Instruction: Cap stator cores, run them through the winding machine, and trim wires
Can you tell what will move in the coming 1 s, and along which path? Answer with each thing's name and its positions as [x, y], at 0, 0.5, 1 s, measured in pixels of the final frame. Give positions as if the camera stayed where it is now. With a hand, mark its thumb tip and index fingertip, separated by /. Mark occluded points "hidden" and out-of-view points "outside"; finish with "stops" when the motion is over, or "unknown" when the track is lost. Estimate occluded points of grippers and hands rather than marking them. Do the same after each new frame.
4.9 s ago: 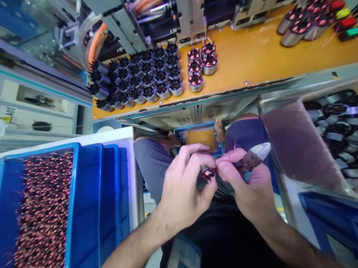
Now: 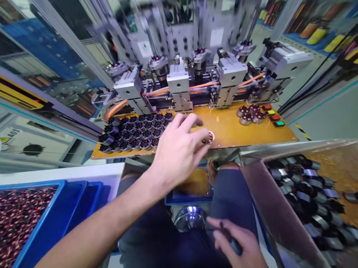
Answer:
wire cutters: hidden [228, 224] [206, 233]
copper-wound stator core: [208, 138] [192, 242] [160, 261]
left hand: [206, 143]/[205, 142] [195, 239]/[195, 230] [174, 238]/[183, 250]

